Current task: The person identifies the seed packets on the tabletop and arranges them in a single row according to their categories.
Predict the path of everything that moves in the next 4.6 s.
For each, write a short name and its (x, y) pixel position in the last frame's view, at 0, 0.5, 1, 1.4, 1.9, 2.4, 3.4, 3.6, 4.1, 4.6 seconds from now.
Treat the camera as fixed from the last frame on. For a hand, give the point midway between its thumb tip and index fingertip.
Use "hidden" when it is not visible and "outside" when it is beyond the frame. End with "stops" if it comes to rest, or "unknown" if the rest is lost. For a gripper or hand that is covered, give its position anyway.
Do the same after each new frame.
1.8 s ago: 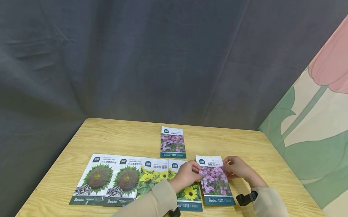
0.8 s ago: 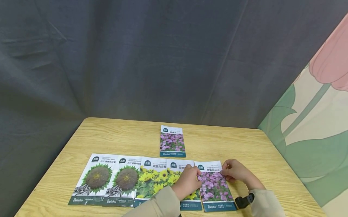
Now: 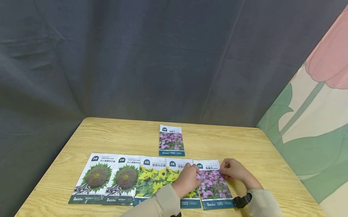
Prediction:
purple flower seed packet: (171, 140) (171, 140) (171, 140) (171, 140) (171, 140) (171, 140) (178, 140) (182, 141) (195, 151) (209, 158)
left hand: (204, 178) (205, 177) (194, 161) (170, 145) (158, 139) (165, 138) (170, 143) (174, 145) (186, 153) (200, 164)
right hand: (224, 170) (225, 170) (221, 164) (210, 148) (196, 141) (188, 140) (194, 144) (197, 144) (211, 145) (225, 150)

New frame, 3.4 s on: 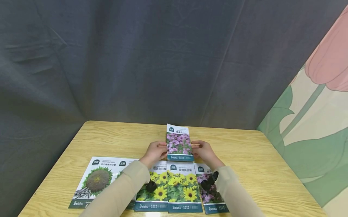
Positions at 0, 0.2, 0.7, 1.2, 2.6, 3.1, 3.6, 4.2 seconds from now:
purple flower seed packet: (179, 143) (183, 144) (196, 153) (211, 161) (239, 182) (238, 185) (237, 186) hidden
left hand: (171, 146) (174, 148) (187, 156) (201, 167) (232, 187) (232, 190) (229, 192) unknown
right hand: (195, 146) (198, 147) (213, 147) (226, 152) (250, 172) (249, 176) (249, 177) unknown

